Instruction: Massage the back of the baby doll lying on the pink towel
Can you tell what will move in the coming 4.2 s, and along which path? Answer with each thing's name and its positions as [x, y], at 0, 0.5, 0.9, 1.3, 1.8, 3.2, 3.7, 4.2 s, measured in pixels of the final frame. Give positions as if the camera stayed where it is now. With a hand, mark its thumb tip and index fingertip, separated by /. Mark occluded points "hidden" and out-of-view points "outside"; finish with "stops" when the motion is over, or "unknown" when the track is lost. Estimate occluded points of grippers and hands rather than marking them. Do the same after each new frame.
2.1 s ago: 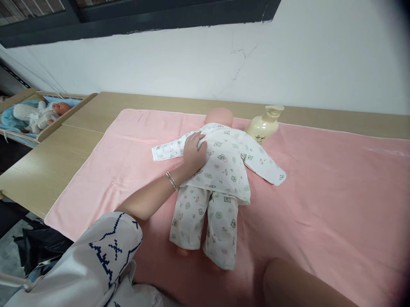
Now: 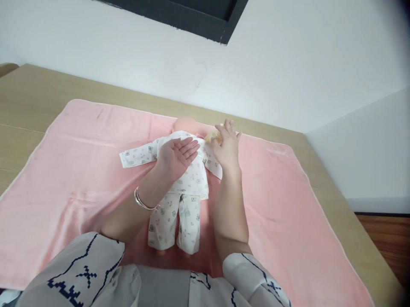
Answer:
left hand: [182, 141]/[196, 137] [159, 127]/[188, 129] unknown
right hand: [216, 139]/[215, 125] [149, 195]/[160, 151] [193, 192]/[197, 138] [143, 217]/[165, 157] [213, 194]/[220, 136] [179, 162]/[177, 149] [180, 162]/[175, 149] [190, 149]/[193, 141]

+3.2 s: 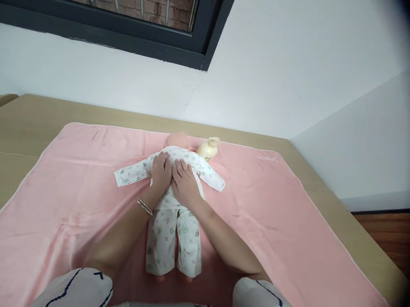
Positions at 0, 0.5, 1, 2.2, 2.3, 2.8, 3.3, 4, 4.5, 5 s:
left hand: [166, 160]/[170, 155] [167, 162]/[171, 155] [171, 164]/[171, 156] [175, 164]/[177, 160] [174, 164]/[176, 162] [175, 163]/[178, 157] stops
right hand: [174, 177]/[171, 164] [174, 177]/[169, 165] [183, 163]/[186, 155] [181, 165]/[182, 155] stops

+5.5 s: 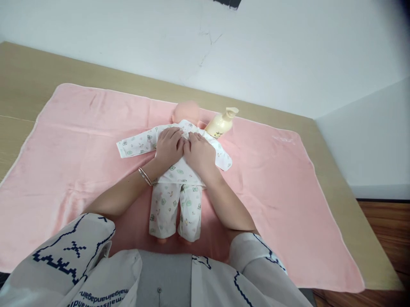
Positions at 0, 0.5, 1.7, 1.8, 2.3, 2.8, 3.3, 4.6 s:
right hand: [188, 140]/[189, 133] [187, 141]/[186, 135] [186, 138]/[194, 130] [186, 137]/[194, 127] [186, 137]/[192, 126] [186, 138]/[191, 126] [187, 139]/[189, 131] [185, 145]/[188, 133]

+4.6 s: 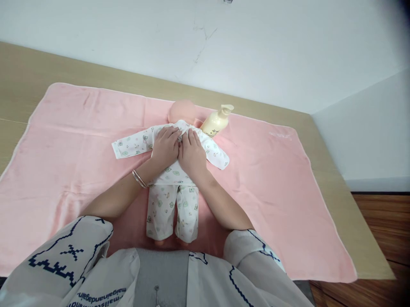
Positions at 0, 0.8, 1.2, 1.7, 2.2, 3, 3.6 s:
left hand: [176, 139]/[182, 133] [174, 138]/[175, 128] [171, 135]/[175, 129] [171, 136]/[175, 129] [172, 137]/[175, 128] [198, 96]/[219, 97] [176, 115]/[190, 115]
right hand: [181, 144]/[184, 132] [183, 139]/[186, 125] [182, 143]/[178, 131] [181, 142]/[182, 128] [183, 140]/[179, 129] [219, 124]/[221, 104] [216, 123]/[218, 104]

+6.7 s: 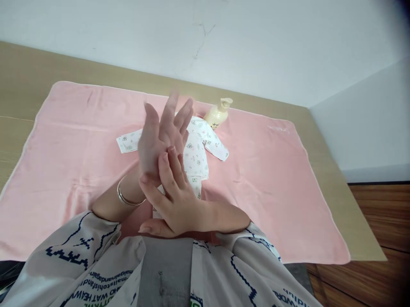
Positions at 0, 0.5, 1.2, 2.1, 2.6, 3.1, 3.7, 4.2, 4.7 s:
right hand: [132, 228]/[133, 180] [192, 174]/[192, 114] [168, 171]/[171, 135] [179, 134]/[173, 122] [182, 142]/[173, 131] [180, 133]/[184, 120] [179, 135]/[172, 123] [191, 127]/[188, 121] [185, 131]/[188, 119]

